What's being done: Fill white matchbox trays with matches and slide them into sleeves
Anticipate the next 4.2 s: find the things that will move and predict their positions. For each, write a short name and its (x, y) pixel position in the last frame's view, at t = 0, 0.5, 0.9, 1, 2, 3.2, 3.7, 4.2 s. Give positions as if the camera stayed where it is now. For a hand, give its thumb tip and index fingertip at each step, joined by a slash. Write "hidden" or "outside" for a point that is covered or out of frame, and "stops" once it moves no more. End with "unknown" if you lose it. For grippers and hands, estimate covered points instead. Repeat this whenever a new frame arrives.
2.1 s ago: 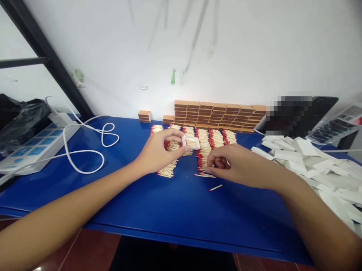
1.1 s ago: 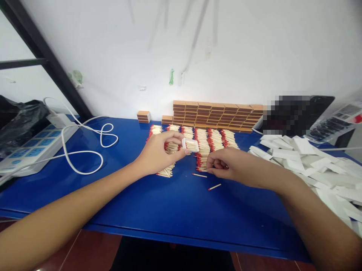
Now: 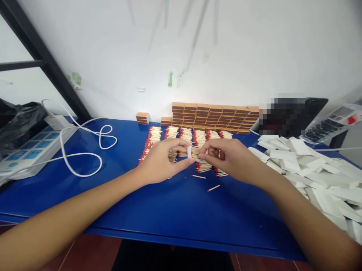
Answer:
white matchbox tray: (195, 153) (189, 146) (190, 147) (190, 149) (191, 150) (194, 154) (190, 146) (190, 145)
left hand: (194, 161)/(192, 149) (189, 152)/(183, 142) (188, 154)/(184, 142) (188, 155)/(185, 142) (189, 156)/(188, 146) (193, 161)/(191, 150) (190, 152)/(184, 143) (190, 153)/(184, 142)
right hand: (199, 157)/(204, 161) (202, 179)/(204, 179) (210, 174)/(209, 176) (208, 173)/(205, 175) (208, 174)/(205, 177) (198, 156)/(197, 158) (205, 160)/(206, 163) (206, 170)/(200, 172)

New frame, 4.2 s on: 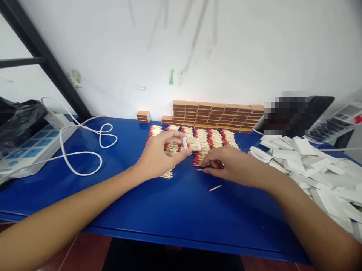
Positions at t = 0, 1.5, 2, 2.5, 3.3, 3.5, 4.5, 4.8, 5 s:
white matchbox tray: (192, 144) (198, 154) (197, 152) (192, 145) (192, 147) (192, 146) (192, 146) (195, 151) (197, 155)
left hand: (192, 152)/(186, 140) (197, 162)/(195, 149) (197, 160)/(194, 148) (192, 152)/(186, 140) (190, 153)/(187, 143) (192, 154)/(187, 142) (191, 154)/(187, 142) (194, 158)/(192, 148) (197, 162)/(196, 151)
right hand: (208, 169)/(201, 171) (205, 154)/(207, 157) (206, 148)/(207, 152) (207, 169)/(202, 173) (204, 171)/(203, 171) (204, 171)/(202, 172) (205, 170)/(207, 174) (202, 154)/(206, 158) (198, 154)/(200, 157)

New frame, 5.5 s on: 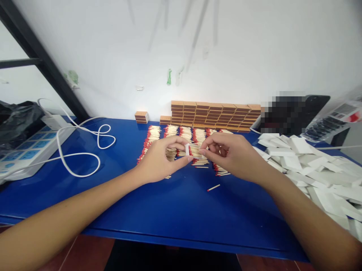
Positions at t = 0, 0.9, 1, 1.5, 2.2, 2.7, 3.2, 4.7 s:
right hand: (203, 150)/(205, 152) (204, 166)/(198, 168) (204, 166)/(199, 168) (204, 166)/(200, 168) (205, 167)/(205, 171) (208, 169)/(206, 171) (206, 160)/(209, 164) (201, 150)/(208, 153)

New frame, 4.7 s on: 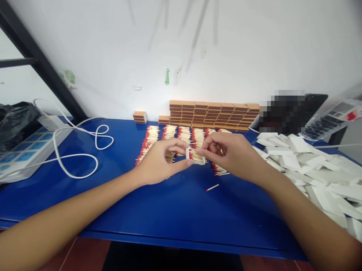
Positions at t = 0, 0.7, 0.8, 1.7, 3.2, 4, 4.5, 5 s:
white matchbox tray: (195, 155) (195, 156) (194, 156) (187, 144) (186, 144) (187, 148) (186, 148) (192, 152)
left hand: (194, 163)/(190, 150) (194, 163)/(191, 152) (194, 163)/(190, 152) (186, 151)/(181, 140) (186, 150)/(181, 140) (187, 153)/(182, 142) (187, 154)/(182, 143) (191, 160)/(188, 148)
right hand: (200, 151)/(206, 154) (198, 153)/(203, 154) (199, 153)/(203, 154) (202, 165)/(202, 167) (203, 166)/(200, 168) (201, 166)/(202, 170) (199, 165)/(203, 170) (197, 150)/(197, 152)

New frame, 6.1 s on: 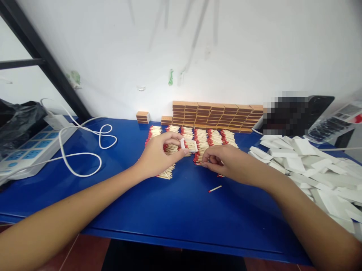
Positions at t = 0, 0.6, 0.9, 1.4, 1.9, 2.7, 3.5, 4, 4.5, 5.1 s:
white matchbox tray: (189, 145) (195, 155) (195, 155) (194, 150) (192, 147) (198, 152) (195, 147) (196, 142) (197, 139) (201, 134)
left hand: (189, 152)/(184, 142) (194, 161)/(192, 149) (195, 162)/(192, 150) (194, 157)/(189, 147) (191, 154)/(186, 145) (197, 159)/(192, 146) (193, 153)/(189, 144) (160, 121)/(157, 117) unknown
right hand: (203, 164)/(205, 167) (203, 152)/(205, 156) (202, 152)/(203, 156) (205, 148)/(203, 151) (211, 190)/(217, 190) (203, 147)/(204, 146) (198, 157)/(196, 146) (196, 150)/(199, 145) (198, 147)/(200, 139) (201, 142)/(204, 135)

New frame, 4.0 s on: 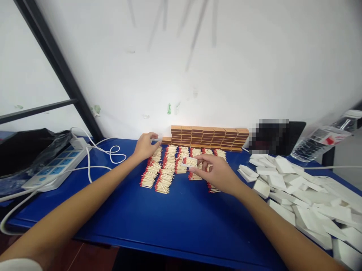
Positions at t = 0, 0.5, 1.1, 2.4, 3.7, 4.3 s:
white matchbox tray: (191, 162) (192, 159) (195, 155) (190, 161) (190, 160) (186, 166)
orange matchbox sleeve: (166, 139) (167, 142) (169, 146) (177, 155) (177, 156) (172, 163)
right hand: (190, 169)/(194, 164) (192, 166)/(194, 158) (194, 161)/(197, 155) (189, 170)/(195, 162) (189, 166)/(191, 159) (186, 172)/(188, 164)

